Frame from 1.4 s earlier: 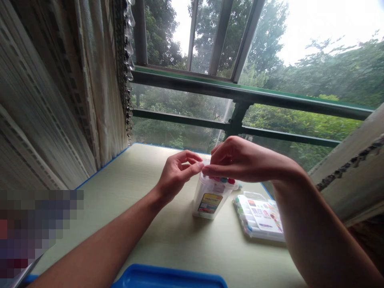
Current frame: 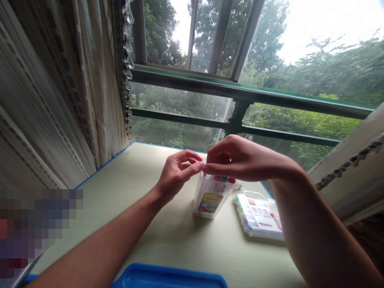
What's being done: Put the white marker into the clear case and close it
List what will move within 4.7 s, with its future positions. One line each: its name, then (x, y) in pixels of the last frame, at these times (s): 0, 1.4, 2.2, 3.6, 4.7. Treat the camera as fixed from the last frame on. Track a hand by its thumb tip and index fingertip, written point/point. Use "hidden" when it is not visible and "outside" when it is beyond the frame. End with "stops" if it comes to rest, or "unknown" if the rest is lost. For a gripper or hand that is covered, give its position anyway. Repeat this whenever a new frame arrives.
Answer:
left hand: (206, 166)/(202, 163) (207, 167)/(202, 164) (208, 167)/(203, 164) (200, 162)/(193, 168) (203, 160)/(194, 174)
right hand: (201, 177)/(213, 179) (201, 178)/(218, 182) (201, 177)/(215, 181) (235, 166)/(239, 189) (235, 166)/(232, 190)

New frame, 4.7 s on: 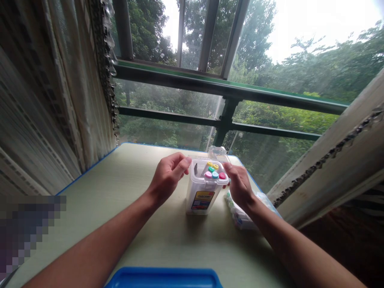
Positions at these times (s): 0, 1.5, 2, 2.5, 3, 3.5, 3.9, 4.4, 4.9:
tall clear marker case with yellow label: (205, 189) (204, 188) (203, 187) (202, 183) (203, 182) (203, 181) stops
left hand: (193, 158)/(185, 173) (194, 158)/(187, 145) (195, 157)/(190, 144) (192, 155)/(192, 145) (187, 156)/(192, 146) (200, 167)/(195, 146) (201, 171)/(198, 149) (203, 174)/(199, 151) (203, 173)/(200, 152)
right hand: (224, 163)/(223, 186) (224, 165)/(212, 149) (210, 193)/(215, 144) (207, 184)/(214, 146) (208, 177)/(216, 149) (205, 182)/(216, 148) (199, 189)/(214, 154) (200, 188)/(215, 159) (201, 186)/(211, 160)

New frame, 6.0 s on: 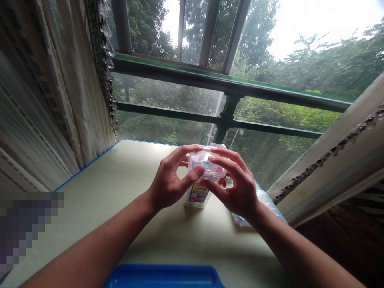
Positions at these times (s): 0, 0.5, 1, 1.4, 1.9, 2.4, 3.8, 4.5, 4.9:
tall clear marker case with yellow label: (202, 176) (202, 176) (202, 176) (202, 176) (203, 177) (204, 175) (203, 195) (208, 207) (209, 206)
left hand: (204, 170)/(204, 152) (204, 170)/(205, 152) (205, 169)/(205, 152) (204, 170)/(203, 153) (204, 178)/(207, 156) (206, 181)/(208, 160) (202, 170)/(202, 157) (206, 173)/(203, 162) (208, 179)/(206, 163)
right hand: (203, 182)/(208, 161) (203, 181)/(208, 160) (203, 180)/(207, 160) (203, 180)/(208, 161) (204, 181)/(209, 159) (206, 181)/(209, 162) (203, 185)/(213, 157) (214, 189)/(211, 183) (217, 173)/(218, 155)

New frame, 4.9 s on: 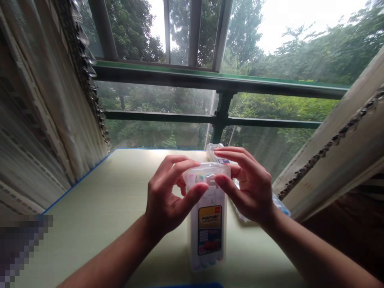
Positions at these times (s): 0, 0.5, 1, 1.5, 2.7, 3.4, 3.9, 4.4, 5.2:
tall clear marker case with yellow label: (208, 218) (212, 218) (210, 218) (210, 215) (183, 177) (188, 175) (182, 171) (187, 171) (183, 171)
left hand: (205, 186)/(201, 169) (210, 197)/(206, 176) (202, 193)/(205, 173) (205, 192)/(206, 166) (168, 151)/(165, 141) (188, 160)/(190, 163) (188, 161)/(187, 163) (172, 149)/(189, 159) (172, 150)/(191, 156)
right hand: (214, 179)/(213, 158) (213, 196)/(206, 168) (219, 190)/(209, 161) (214, 180)/(209, 164) (187, 206)/(183, 183) (184, 204)/(186, 177) (194, 185)/(183, 183) (188, 197)/(184, 184) (183, 203)/(186, 177)

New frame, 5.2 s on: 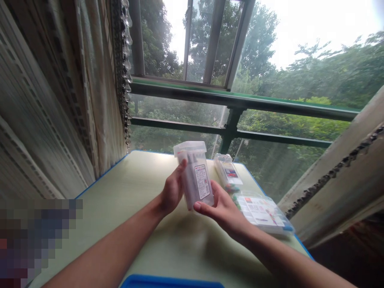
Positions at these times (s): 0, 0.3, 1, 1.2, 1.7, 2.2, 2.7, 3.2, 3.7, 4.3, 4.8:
tall clear marker case with yellow label: (194, 176) (200, 180) (194, 175) (195, 175) (201, 177) (204, 177) (204, 177) (204, 178) (197, 186) (186, 174) (187, 176)
left hand: (187, 157)/(202, 163) (197, 167)/(202, 162) (190, 158)/(196, 159) (191, 159)/(197, 161) (193, 164)/(199, 164) (200, 168)/(205, 162) (199, 168)/(204, 162) (199, 169)/(205, 164) (200, 173)/(199, 174) (188, 160)/(193, 163) (189, 162)/(193, 163)
right hand: (194, 204)/(196, 182) (193, 203)/(197, 185) (204, 185)/(194, 185) (195, 198)/(196, 187) (207, 195)/(200, 188) (209, 189)/(201, 185) (207, 191)/(199, 185) (205, 194)/(198, 186) (193, 203)/(191, 189) (195, 245)/(192, 216) (267, 224)/(249, 189)

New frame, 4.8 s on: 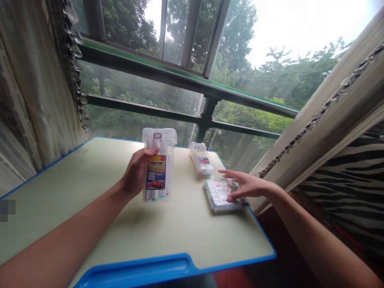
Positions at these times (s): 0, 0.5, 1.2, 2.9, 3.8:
tall clear marker case with yellow label: (158, 164) (158, 164) (158, 165) (158, 159) (192, 141)
tall clear marker case with yellow label: (202, 160) (202, 160) (202, 160) (201, 160) (220, 146)
wide marker box with handle: (226, 195) (229, 196) (235, 201) (217, 192) (217, 192)
left hand: (160, 149)/(165, 151) (159, 149)/(165, 150) (160, 150)/(166, 151) (162, 147)/(160, 146) (199, 137)/(192, 133)
right hand: (229, 201)/(218, 174) (234, 198)/(233, 181) (243, 211)/(234, 179) (193, 163)/(198, 162) (216, 147)/(219, 142)

